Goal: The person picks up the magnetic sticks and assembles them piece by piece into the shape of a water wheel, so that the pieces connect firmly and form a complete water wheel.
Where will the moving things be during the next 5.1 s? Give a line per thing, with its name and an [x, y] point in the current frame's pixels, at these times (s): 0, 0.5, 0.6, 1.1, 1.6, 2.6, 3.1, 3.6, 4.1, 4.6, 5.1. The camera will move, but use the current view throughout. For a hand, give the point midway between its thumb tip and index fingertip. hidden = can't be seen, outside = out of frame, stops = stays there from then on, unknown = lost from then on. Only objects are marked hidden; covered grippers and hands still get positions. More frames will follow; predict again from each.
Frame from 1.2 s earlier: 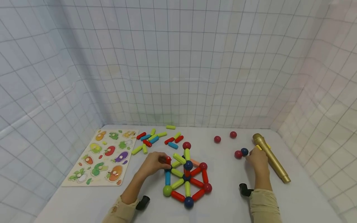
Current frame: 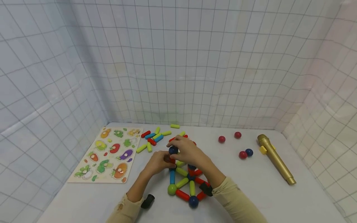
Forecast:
yellow-green magnetic stick: [184, 158] [184, 158] [184, 158] [184, 158] [191, 153] stops
red magnetic stick: [172, 161] [173, 161] [173, 161] [173, 162] [178, 158] [188, 152] stops
dark blue magnetic ball: [173, 151] [172, 154] [172, 154] [173, 154] [188, 145] stops
yellow-green magnetic stick: [149, 147] [149, 147] [149, 147] [149, 147] [149, 147] [154, 145] [184, 154] stops
yellow-green magnetic stick: [142, 148] [142, 148] [142, 148] [142, 148] [142, 148] [142, 148] [142, 148] [142, 148] [154, 151] [165, 154] [174, 164]
left hand: [170, 161] [170, 162] [170, 162] [167, 165] [178, 152] [151, 145] [178, 152] [173, 150] [138, 145] [158, 152] [168, 162]
right hand: [164, 152] [164, 155] [167, 154] [187, 165] stops

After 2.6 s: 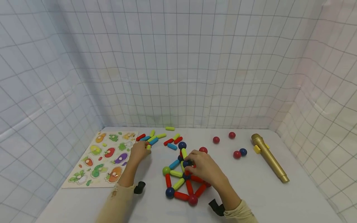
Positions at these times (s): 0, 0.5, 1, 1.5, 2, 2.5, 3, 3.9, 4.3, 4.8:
yellow-green magnetic stick: [148, 147] [177, 155] stops
yellow-green magnetic stick: [136, 151] [136, 151] [136, 151] [147, 154] [158, 156] [166, 165] stops
red magnetic ball: [237, 154] [237, 154] [237, 154] [237, 154] [237, 154] [237, 154] [237, 154] [230, 147] [181, 141] [170, 151]
left hand: [145, 148] [171, 153] [166, 152] [133, 148] [152, 155] [161, 164] stops
right hand: [179, 165] [179, 164] [179, 165] [179, 164] [179, 164] [180, 164] [193, 154] [222, 146] [175, 143] [162, 154]

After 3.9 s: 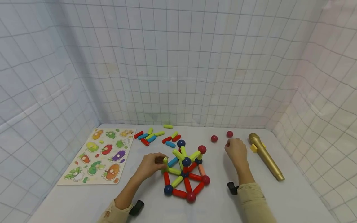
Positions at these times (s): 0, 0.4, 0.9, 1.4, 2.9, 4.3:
yellow-green magnetic stick: [166, 162] [166, 163] [166, 163] [166, 164] [173, 154] hidden
red magnetic ball: [228, 146] [180, 139] [168, 149] [165, 156] [173, 146] [173, 146]
light blue magnetic stick: [170, 144] [170, 144] [170, 144] [170, 144] hidden [175, 158]
left hand: [162, 162] [162, 163] [162, 163] [161, 162] [167, 146] [169, 157]
right hand: [220, 145] [175, 141] [161, 151] [157, 157] [178, 164] [178, 163]

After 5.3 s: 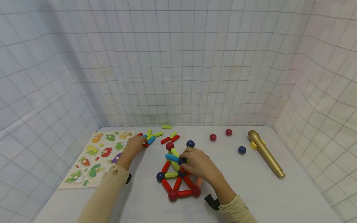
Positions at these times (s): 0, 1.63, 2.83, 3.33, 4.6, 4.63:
yellow-green magnetic stick: [175, 152] [175, 152] hidden hidden [169, 155] [168, 154]
light blue magnetic stick: [172, 158] [172, 158] [172, 158] [172, 158] [164, 165] [163, 165]
red magnetic stick: [145, 145] [160, 169] [160, 169] [160, 170] [156, 175] [155, 175]
dark blue magnetic ball: [242, 150] [242, 150] [168, 147] [160, 157] [154, 168] [154, 168]
left hand: [140, 146] [158, 173] [157, 171] [157, 170] [149, 173] [149, 170]
right hand: [174, 163] [184, 154] [162, 150] [151, 160] [189, 167] [188, 167]

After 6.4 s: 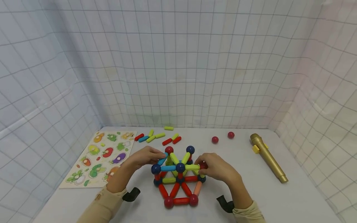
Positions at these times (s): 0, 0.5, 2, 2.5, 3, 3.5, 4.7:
magnetic stick-and-ball wheel: [180, 177] [180, 177] [180, 177] [180, 177] [180, 177] [180, 177] [188, 178]
yellow-green magnetic stick: [186, 158] [186, 158] [186, 158] [186, 158] [186, 158] [186, 158] [179, 164]
dark blue magnetic ball: [190, 150] [190, 150] [190, 150] [190, 150] [190, 150] [190, 150] [168, 163]
yellow-green magnetic stick: [174, 159] [174, 159] [174, 159] [174, 159] [174, 159] [174, 159] [183, 176]
yellow-green magnetic stick: [168, 159] [168, 159] [168, 159] hidden hidden hidden [173, 196]
red magnetic ball: [169, 151] [169, 151] [169, 151] [169, 151] [169, 151] [169, 151] [172, 187]
light blue magnetic stick: [168, 168] [168, 168] [168, 168] [168, 168] [168, 168] [168, 168] [195, 179]
red magnetic stick: [157, 177] [157, 177] [157, 177] [157, 177] [157, 177] [157, 177] [198, 203]
dark blue magnetic ball: [156, 169] [156, 169] [156, 169] [156, 169] [156, 169] [156, 169] [199, 195]
light blue magnetic stick: [162, 161] [160, 181] [160, 181] [160, 181] [160, 181] [160, 181] [186, 191]
red magnetic stick: [167, 141] [167, 141] [159, 146] [159, 153] [163, 158] [167, 162] [170, 175]
left hand: [159, 156] [164, 145] [154, 147] [154, 150] [159, 155] [166, 154] [165, 139]
right hand: [191, 169] [191, 169] [188, 160] [188, 159] [188, 159] [187, 159] [185, 171]

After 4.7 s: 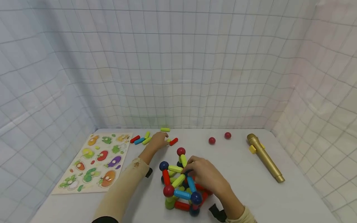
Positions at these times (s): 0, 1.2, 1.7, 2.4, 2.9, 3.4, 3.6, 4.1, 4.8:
magnetic stick-and-ball wheel: [184, 182] [185, 182] [185, 182] [184, 180] [178, 171] [178, 170] [178, 170] [179, 163] [181, 162]
yellow-green magnetic stick: [175, 168] [176, 168] [176, 168] [175, 168] [172, 169] [172, 168] [172, 168] [173, 168] [174, 177]
dark blue magnetic ball: [164, 166] [164, 165] [164, 165] [164, 165] [165, 179] [165, 179] [165, 180] [166, 180] [168, 188]
yellow-green magnetic stick: [178, 181] [178, 180] [178, 180] [179, 180] [184, 169] [184, 167] [184, 168] [185, 168] [187, 176]
yellow-green magnetic stick: [170, 199] [169, 199] [169, 199] [169, 199] [190, 189] [191, 186] [191, 186] hidden hidden
red magnetic ball: [169, 191] [168, 190] [168, 190] [169, 189] [191, 179] [192, 178] [192, 178] [192, 178] [193, 188]
light blue magnetic stick: [191, 184] [191, 184] [191, 184] [190, 169] [189, 160] [189, 158] [189, 158] [190, 157] [194, 165]
red magnetic stick: [195, 206] [195, 207] [195, 207] hidden hidden hidden hidden hidden [203, 159]
dark blue magnetic ball: [196, 198] [195, 198] [195, 198] [199, 174] [201, 160] [200, 157] [200, 157] [202, 156] [206, 165]
light blue magnetic stick: [182, 195] [182, 194] [182, 194] [182, 193] [196, 169] [196, 167] [196, 167] [198, 167] [200, 176]
red magnetic stick: [166, 178] [166, 177] [166, 177] [166, 177] [178, 179] [179, 178] [178, 178] [180, 179] [181, 187]
yellow-green magnetic stick: [167, 141] [166, 153] [175, 156] [173, 158] [160, 169] [159, 169] [159, 169] [161, 168] [162, 177]
left hand: [162, 141] [162, 152] [170, 155] [177, 147] [151, 155] [145, 159] [147, 160] [149, 156] [152, 154]
right hand: [181, 174] [180, 174] [179, 174] [180, 192] [191, 164] [198, 155] stops

